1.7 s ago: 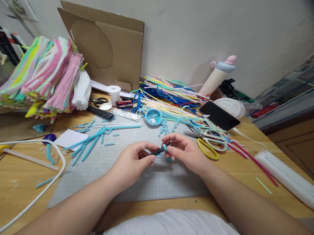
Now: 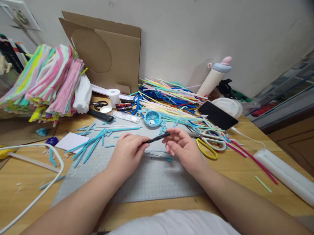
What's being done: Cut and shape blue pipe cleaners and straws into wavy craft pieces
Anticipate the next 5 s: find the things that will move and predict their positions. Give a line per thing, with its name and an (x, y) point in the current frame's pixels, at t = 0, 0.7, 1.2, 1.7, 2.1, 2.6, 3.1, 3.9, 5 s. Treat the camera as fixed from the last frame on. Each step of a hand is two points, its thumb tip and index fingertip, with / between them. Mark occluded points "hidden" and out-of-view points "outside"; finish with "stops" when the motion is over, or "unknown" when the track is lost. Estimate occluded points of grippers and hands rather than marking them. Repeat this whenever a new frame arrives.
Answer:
black pen: (154, 140) (107, 119) (156, 150) (155, 156) (155, 154) (152, 152) (155, 157) (155, 156) (158, 161)
blue pipe cleaner with trimmed middle: (154, 151) (166, 134) (174, 139) (174, 140) (172, 143) (170, 139) (171, 144) (158, 156) (161, 160)
left hand: (148, 145)/(151, 141) (116, 123)/(114, 121) (157, 155)/(159, 150) (159, 155)/(161, 154) (161, 153)/(163, 162) (159, 151)/(159, 161) (160, 157)/(163, 167) (157, 159)/(153, 172) (156, 164)/(161, 165)
right hand: (167, 140)/(167, 134) (168, 139)/(164, 134) (162, 149)/(164, 148) (164, 149)/(165, 147) (162, 149)/(163, 148) (168, 143)/(172, 138) (175, 146)/(169, 150) (167, 153)/(164, 157) (162, 155)/(163, 156)

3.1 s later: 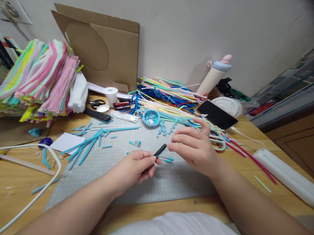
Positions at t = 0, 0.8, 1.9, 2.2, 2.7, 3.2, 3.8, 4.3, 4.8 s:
black pen: (154, 159) (155, 157) (157, 162) (157, 159) (145, 147) (156, 161) (157, 158) (151, 152) (152, 156)
blue pipe cleaner with trimmed middle: (171, 145) (158, 158) (160, 161) (159, 159) (153, 149) (160, 159) (161, 158) (155, 151) (154, 156)
left hand: (159, 158)/(162, 168) (156, 161)/(152, 174) (155, 166)/(160, 166) (157, 164)/(165, 165) (149, 149)/(148, 160) (151, 162)/(157, 163) (158, 163)/(165, 165) (154, 154)/(153, 165) (151, 160)/(150, 165)
right hand: (175, 147)/(169, 151) (167, 154)/(163, 158) (162, 156)/(163, 157) (162, 153)/(163, 155) (160, 158)/(159, 159) (164, 158)/(165, 159) (163, 153)/(166, 152) (160, 157)/(161, 161) (160, 158)/(159, 160)

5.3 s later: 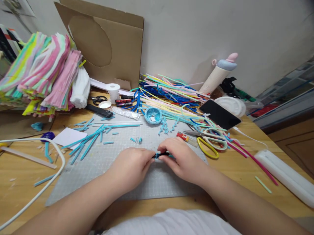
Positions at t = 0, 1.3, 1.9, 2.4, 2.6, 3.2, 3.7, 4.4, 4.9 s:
black pen: (154, 156) (153, 150) (170, 130) (156, 139) (142, 124) (131, 116) (123, 114) (154, 144) (155, 156)
blue pipe cleaner with trimmed middle: (157, 156) (159, 149) (134, 132) (137, 132) stops
blue pipe cleaner with trimmed middle: hidden hidden (152, 152) (152, 152) (152, 152) (150, 152) (157, 141) (179, 132) (179, 134)
left hand: (153, 160)/(153, 163) (156, 158)/(160, 146) (137, 135)/(138, 129) (149, 143)/(151, 139) (140, 132)/(142, 131) (132, 125)/(135, 123) (128, 123)/(130, 122) (155, 145)/(160, 151) (159, 150)/(161, 154)
right hand: (162, 158)/(160, 155) (160, 148)/(163, 146) (186, 128)/(189, 129) (173, 134)/(173, 132) (165, 144)/(166, 143) (162, 154)/(162, 154) (167, 143)/(161, 143) (171, 141)/(169, 140) (172, 141)/(171, 140)

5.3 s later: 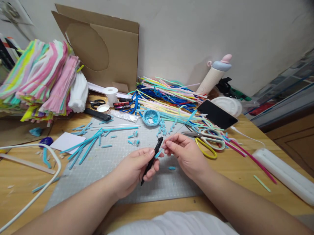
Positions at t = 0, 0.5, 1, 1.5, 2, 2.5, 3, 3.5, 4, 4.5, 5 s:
black pen: (152, 161) (152, 162) (152, 163) (153, 156) (150, 154) (157, 168) (153, 154) (150, 151) (156, 161) (157, 158) (146, 149)
blue pipe cleaner with trimmed middle: (174, 134) (174, 137) (171, 139) (171, 140) (166, 144) (162, 161) (156, 154) (153, 154) (158, 161) (159, 158) (151, 149)
left hand: (156, 150)/(161, 159) (157, 152)/(163, 160) (160, 156)/(164, 162) (158, 157)/(162, 164) (155, 154)/(159, 161) (159, 172)/(159, 180) (156, 159)/(160, 163) (149, 155)/(154, 153) (153, 165)/(156, 166) (156, 163)/(162, 164) (149, 151)/(151, 160)
right hand: (166, 142)/(166, 143) (164, 145)/(165, 144) (162, 147)/(163, 147) (168, 144)/(169, 142) (171, 147)/(166, 144) (171, 153)/(166, 159) (167, 151)/(165, 155) (161, 161)/(156, 163) (168, 154)/(163, 157) (167, 152)/(163, 156) (161, 160)/(159, 162)

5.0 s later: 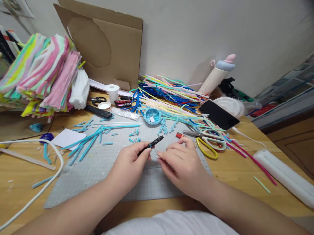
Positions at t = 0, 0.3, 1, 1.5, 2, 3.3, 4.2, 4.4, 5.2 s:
black pen: (148, 147) (147, 148) (157, 159) (153, 158) (161, 165) (157, 162) (160, 161) (164, 171) (159, 160)
blue pipe cleaner with trimmed middle: (153, 147) (153, 151) (162, 157) (158, 158) (164, 164) (159, 162) (163, 156) (166, 168) (165, 154)
left hand: (150, 149)/(152, 159) (149, 150)/(153, 150) (152, 161)/(160, 160) (156, 160)/(158, 170) (158, 167)/(163, 171) (150, 165)/(155, 168) (161, 164)/(168, 170) (165, 175)/(172, 185) (163, 161)/(168, 168)
right hand: (163, 158)/(160, 161) (162, 161)/(162, 167) (167, 150)/(168, 151) (164, 170)/(164, 178) (167, 151)/(168, 153) (163, 160)/(165, 162) (174, 156)/(172, 157) (173, 171)/(178, 168) (169, 156)/(158, 150)

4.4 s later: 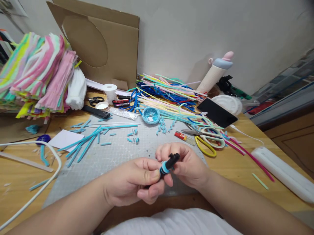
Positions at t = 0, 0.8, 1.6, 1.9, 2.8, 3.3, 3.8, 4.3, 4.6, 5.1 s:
black pen: (162, 171) (157, 160) (155, 152) (177, 126) (137, 126) (126, 126) (122, 126) (152, 158) (152, 159) (155, 156)
blue pipe cleaner with trimmed middle: (164, 168) (163, 154) (154, 154) (131, 135) hidden hidden hidden (125, 136) stops
blue pipe cleaner with trimmed middle: (156, 167) (156, 167) (156, 167) (156, 167) (148, 170) (150, 170) (166, 135) (180, 135) (177, 140) (174, 141)
left hand: (163, 174)/(170, 185) (162, 161)/(167, 168) (159, 157)/(160, 153) (137, 136)/(137, 132) (139, 133)/(142, 133) (130, 127)/(133, 126) (125, 129)/(128, 126) (157, 152)/(163, 150) (158, 150)/(165, 151) (164, 159)/(167, 157)
right hand: (171, 170)/(176, 167) (167, 156)/(156, 150) (164, 147)/(161, 144) (194, 120)/(192, 123) (156, 170)/(157, 166) (161, 165)/(159, 168) (170, 138)/(163, 137) (172, 139)/(172, 139) (166, 144)/(168, 143) (166, 145)/(168, 145)

